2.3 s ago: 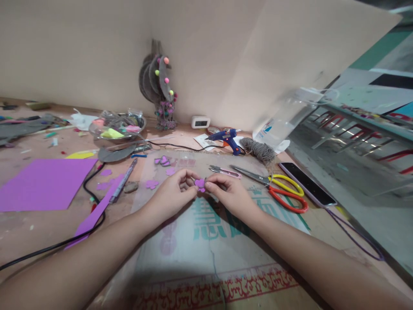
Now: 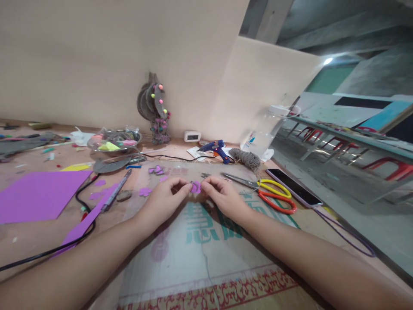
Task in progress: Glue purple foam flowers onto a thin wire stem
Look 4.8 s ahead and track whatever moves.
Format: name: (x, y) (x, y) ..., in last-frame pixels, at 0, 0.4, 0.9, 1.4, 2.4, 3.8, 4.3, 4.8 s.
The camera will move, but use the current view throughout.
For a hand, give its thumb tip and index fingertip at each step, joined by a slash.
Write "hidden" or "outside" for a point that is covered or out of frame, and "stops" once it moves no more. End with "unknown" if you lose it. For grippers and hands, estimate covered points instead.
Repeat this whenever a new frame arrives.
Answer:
left hand: (192, 185)/(192, 192) (190, 184)/(189, 192) (191, 185)/(190, 193) (184, 175)/(187, 180) (194, 187)/(193, 195) (193, 190)/(194, 196) (192, 186)/(191, 193) (191, 183)/(190, 192)
right hand: (200, 183)/(204, 193) (194, 190)/(197, 192) (199, 182)/(201, 193) (204, 181)/(206, 190) (199, 185)/(201, 192) (197, 192)/(199, 192) (201, 183)/(198, 180) (200, 184)/(200, 189)

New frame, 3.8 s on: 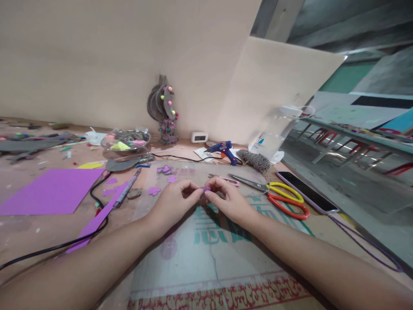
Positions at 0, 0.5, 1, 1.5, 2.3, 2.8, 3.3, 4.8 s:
purple foam flower on thin stem: (206, 191) (205, 189) (203, 187) (202, 181) (201, 182) (200, 180) (199, 179) (197, 176)
blue hot glue gun: (223, 149) (223, 149) (223, 149) (223, 149) (223, 149) (222, 148) (245, 157) (231, 189)
left hand: (201, 190)/(202, 197) (200, 187)/(200, 193) (200, 183)/(199, 192) (198, 182)/(196, 187) (197, 183)/(194, 190) (196, 180)/(194, 187) (194, 180)/(193, 186) (193, 178)/(192, 185)
right hand: (205, 192)/(207, 192) (210, 184)/(207, 180) (209, 184)/(209, 190) (201, 201)/(200, 172) (233, 163)/(231, 157) (221, 155)/(224, 153) (233, 165)/(230, 166) (222, 197)/(227, 198)

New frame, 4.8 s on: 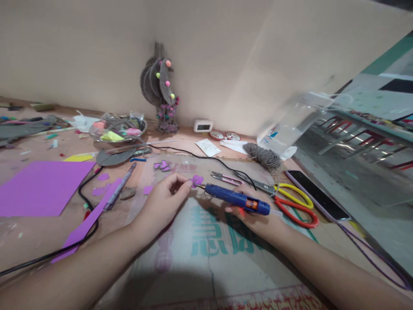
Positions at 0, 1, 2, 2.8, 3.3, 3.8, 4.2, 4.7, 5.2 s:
purple foam flower on thin stem: (197, 180) (197, 180) (197, 182) (196, 181) (197, 181) (198, 181) (200, 184) (204, 189) (204, 192)
blue hot glue gun: (237, 200) (238, 198) (239, 198) (269, 169) (231, 142) (231, 146) stops
left hand: (193, 182)/(191, 190) (192, 181)/(191, 189) (192, 182)/(191, 189) (193, 180)/(190, 189) (194, 182)/(191, 190) (193, 183)/(191, 190) (195, 185)/(194, 191) (198, 189)/(197, 196) (198, 191)/(199, 184)
right hand: (226, 207)/(231, 206) (225, 204)/(234, 204) (227, 203)/(233, 203) (257, 175)/(248, 182) (228, 145)/(230, 146) (218, 187)/(226, 183) (207, 191)/(207, 179) (212, 187)/(208, 179) (209, 188)/(209, 191)

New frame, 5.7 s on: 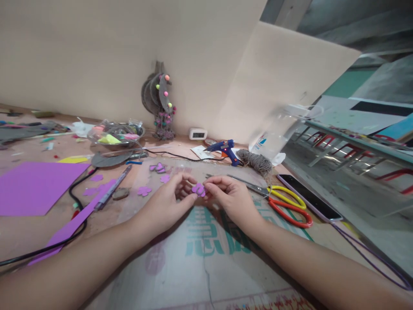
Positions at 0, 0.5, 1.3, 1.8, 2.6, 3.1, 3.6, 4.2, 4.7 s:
left hand: (197, 193)/(197, 186) (196, 191)/(198, 188) (196, 194)/(199, 190) (195, 188)/(196, 193) (196, 190)/(197, 196) (194, 188)/(193, 195) (195, 194)/(193, 200) (195, 187)/(196, 194) (195, 191)/(196, 195)
right hand: (205, 184)/(204, 187) (203, 187)/(202, 188) (199, 192)/(200, 200) (200, 191)/(201, 200) (207, 186)/(206, 185) (203, 190)/(200, 195) (203, 192)/(203, 197) (205, 188)/(203, 196) (203, 192)/(202, 199)

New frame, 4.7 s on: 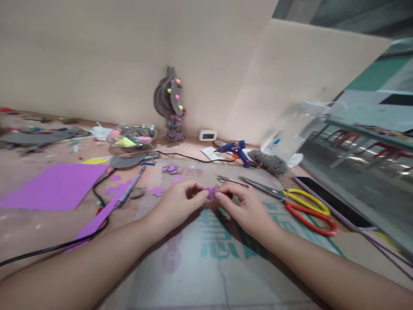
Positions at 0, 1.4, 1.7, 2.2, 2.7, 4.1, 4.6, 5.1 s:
purple foam flower on thin stem: (211, 193) (214, 190) (212, 188) (214, 193) (214, 191) (206, 185) stops
blue hot glue gun: (234, 149) (234, 149) (234, 149) (234, 149) (247, 146) (250, 197) stops
left hand: (209, 193)/(210, 197) (210, 189)/(208, 198) (208, 188)/(207, 196) (212, 191)/(210, 197) (209, 190)/(208, 196) (202, 185)/(200, 192) stops
right hand: (217, 194)/(217, 202) (228, 185)/(225, 180) (220, 194)/(219, 197) (248, 159)/(252, 148) (243, 154)/(243, 157) (235, 202)/(239, 199) (235, 204)/(241, 202) (234, 204)/(241, 203)

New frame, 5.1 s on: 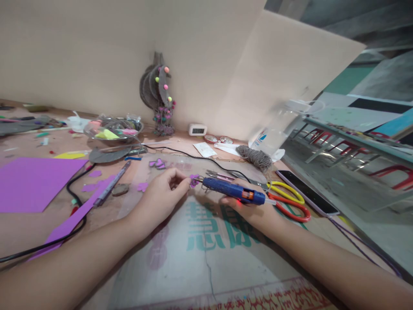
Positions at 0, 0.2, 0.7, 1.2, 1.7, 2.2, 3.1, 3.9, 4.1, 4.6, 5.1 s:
purple foam flower on thin stem: (194, 180) (193, 180) (193, 179) (191, 174) (195, 179) (196, 177) (199, 182) (203, 198) (201, 197) (205, 184) (202, 186)
blue hot glue gun: (234, 190) (233, 190) (234, 190) (251, 180) (230, 130) (223, 143) stops
left hand: (190, 180)/(188, 187) (190, 180)/(188, 186) (189, 179)/(187, 186) (190, 174)/(186, 181) (191, 177)/(188, 184) (192, 178)/(189, 183) (196, 185)/(195, 188) (192, 187)/(189, 195) (198, 183)/(190, 198) (199, 189)/(193, 203) (197, 184)/(199, 192)
right hand: (219, 197)/(226, 196) (220, 197)/(226, 197) (221, 196)/(227, 194) (240, 188)/(235, 185) (226, 136)/(228, 141) (231, 144)/(237, 139) (204, 181)/(201, 186) (206, 193)/(208, 203) (204, 192)/(206, 200) (209, 182)/(210, 190) (209, 184)/(208, 192)

